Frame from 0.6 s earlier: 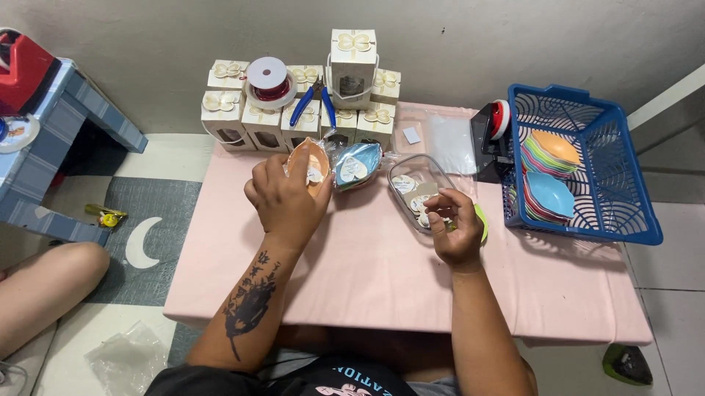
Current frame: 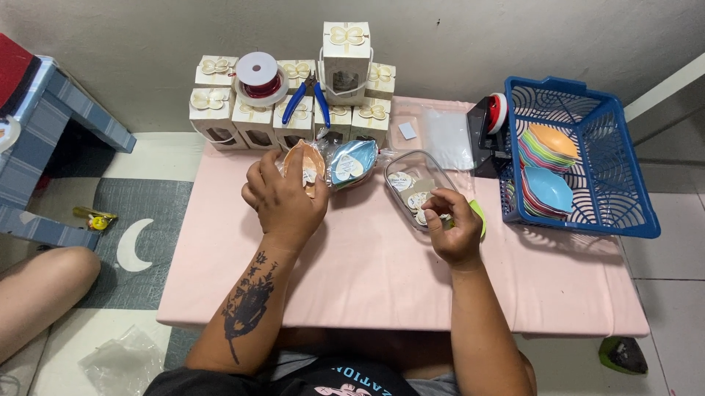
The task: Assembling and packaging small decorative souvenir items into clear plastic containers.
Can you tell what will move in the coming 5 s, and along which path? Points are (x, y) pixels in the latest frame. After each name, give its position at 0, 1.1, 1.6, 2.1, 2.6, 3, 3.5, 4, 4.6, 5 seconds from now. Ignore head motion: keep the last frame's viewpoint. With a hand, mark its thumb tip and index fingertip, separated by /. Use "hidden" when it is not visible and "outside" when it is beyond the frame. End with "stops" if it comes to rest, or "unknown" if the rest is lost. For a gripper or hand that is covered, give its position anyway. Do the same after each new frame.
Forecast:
plastic-wrapped orange leaf dish with label: (305, 167) (314, 166) (318, 178) (318, 193) (326, 208) (329, 223) (339, 254) (347, 256) (351, 253) (358, 249)
plastic-wrapped orange leaf dish with label: hidden hidden hidden hidden (309, 182) (319, 195) (344, 216) (356, 221) (375, 213) (390, 213)
left hand: (317, 181)/(300, 151) (326, 175)/(309, 155) (317, 173)/(307, 154) (317, 185)/(301, 162) (327, 200)/(291, 180) (327, 215)/(303, 193) (336, 241)/(329, 202) (349, 241)/(345, 210) (355, 278)/(348, 245) (356, 275)/(355, 237)
right hand: (429, 208)/(433, 193) (427, 207)/(431, 195) (428, 206)/(431, 195) (427, 206)/(430, 196) (427, 207)/(429, 197) (422, 209)/(423, 201) (399, 222)/(401, 213) (381, 222)/(368, 206) (405, 211)/(397, 204) (425, 206)/(417, 198)

